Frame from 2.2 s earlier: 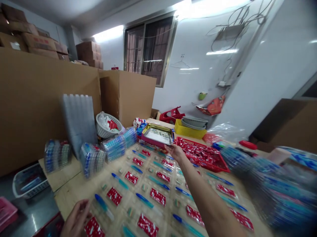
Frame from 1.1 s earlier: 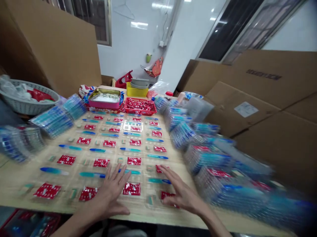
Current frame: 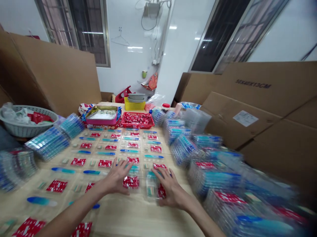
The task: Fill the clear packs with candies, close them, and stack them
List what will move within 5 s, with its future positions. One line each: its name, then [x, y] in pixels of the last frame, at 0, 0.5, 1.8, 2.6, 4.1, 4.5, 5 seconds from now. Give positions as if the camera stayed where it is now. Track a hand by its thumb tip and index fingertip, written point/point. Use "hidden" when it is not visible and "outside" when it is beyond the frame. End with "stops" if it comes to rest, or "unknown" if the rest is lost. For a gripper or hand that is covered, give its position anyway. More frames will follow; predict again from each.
clear pack with pen and red packet: [158, 186] [166, 202] [166, 202] [166, 202] [166, 202] [160, 204] [162, 179]
clear pack with pen and red packet: [129, 179] [128, 196] [128, 196] [128, 196] [128, 196] [128, 197] [131, 168]
clear pack with pen and red packet: [156, 164] [156, 164] [153, 147] [151, 136] [158, 157] stops
clear pack with pen and red packet: [130, 158] [130, 158] hidden [134, 132] [135, 155] stops
left hand: [129, 196]/[133, 164] [133, 185]/[133, 160] unknown
right hand: [161, 206]/[152, 169] [159, 194]/[153, 166] [154, 158]/[149, 140] [151, 142]/[148, 129] [164, 216]/[155, 173] [171, 233]/[154, 183] [171, 198]/[157, 161]

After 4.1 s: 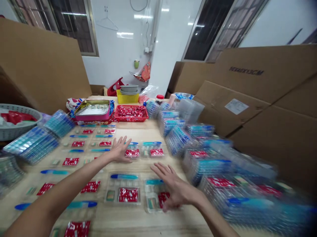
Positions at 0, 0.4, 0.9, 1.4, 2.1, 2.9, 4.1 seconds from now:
clear pack with pen and red packet: [159, 196] [158, 195] [159, 171] [151, 148] [153, 159] [154, 186] [128, 145]
clear pack with pen and red packet: [124, 190] [126, 193] [127, 164] [130, 149] [129, 151] [126, 151] hidden
left hand: [130, 164]/[131, 140] [121, 215]/[134, 174] [119, 180]/[131, 150] [127, 160]/[134, 137] [132, 164]/[135, 141] [143, 186]/[138, 175] [121, 134]/[121, 134]
right hand: [162, 206]/[151, 166] [169, 219]/[151, 175] [168, 188]/[154, 155] [155, 158]/[146, 135] [158, 176]/[148, 146] [168, 178]/[162, 171] [141, 137]/[133, 139]

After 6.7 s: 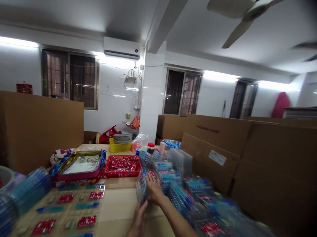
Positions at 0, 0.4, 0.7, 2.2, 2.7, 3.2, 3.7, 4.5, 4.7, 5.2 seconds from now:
clear pack with pen and red packet: [148, 183] [148, 178] [148, 176] [145, 178] stops
clear pack with pen and red packet: [63, 196] [63, 196] [63, 196] [63, 196] [63, 196] [63, 196] [63, 196] outside outside outside
clear pack with pen and red packet: [93, 194] [93, 194] [93, 194] [93, 194] [93, 194] [93, 194] [93, 194] outside outside outside
right hand: [149, 203]/[145, 177] [150, 194]/[147, 172] [149, 190]/[147, 170] unknown

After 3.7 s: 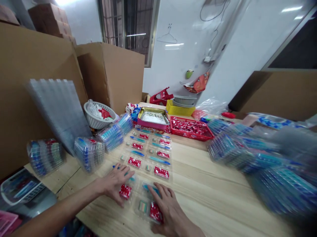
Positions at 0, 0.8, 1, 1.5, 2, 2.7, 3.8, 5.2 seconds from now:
clear pack with pen and red packet: [123, 188] [121, 206] [121, 206] [121, 206] [124, 215] hidden [121, 200] [121, 200]
clear pack with pen and red packet: [152, 205] [164, 210] [164, 210] [164, 210] [161, 229] hidden hidden [162, 214]
clear pack with pen and red packet: [133, 160] [135, 161] [135, 162] [127, 178] hidden hidden hidden hidden
clear pack with pen and red packet: [158, 169] [156, 168] [157, 170] [165, 190] hidden hidden hidden hidden
clear pack with pen and red packet: [136, 145] [136, 145] [136, 145] [136, 145] [136, 145] [140, 146] [141, 152] hidden
clear pack with pen and red packet: [161, 153] [161, 153] [161, 153] [161, 153] [161, 153] [161, 149] [169, 160] [138, 165]
left hand: [124, 210]/[136, 175] [136, 176]/[140, 151] [137, 176]/[140, 153] [130, 198]/[137, 163] outside/[136, 187] [148, 147]/[145, 138] [143, 166]/[147, 144] [121, 175]/[121, 156]
right hand: [157, 236]/[149, 187] [151, 180]/[155, 157] [153, 182]/[155, 161] [162, 211]/[159, 171] outside/[152, 196] [156, 151]/[160, 141] [172, 179]/[166, 152] [144, 180]/[135, 151]

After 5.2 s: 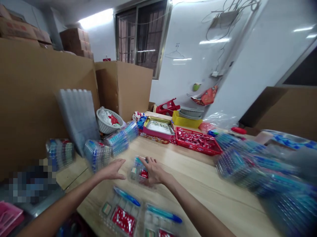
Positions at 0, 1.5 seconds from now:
left hand: [125, 179]/[126, 160] outside/[122, 192]

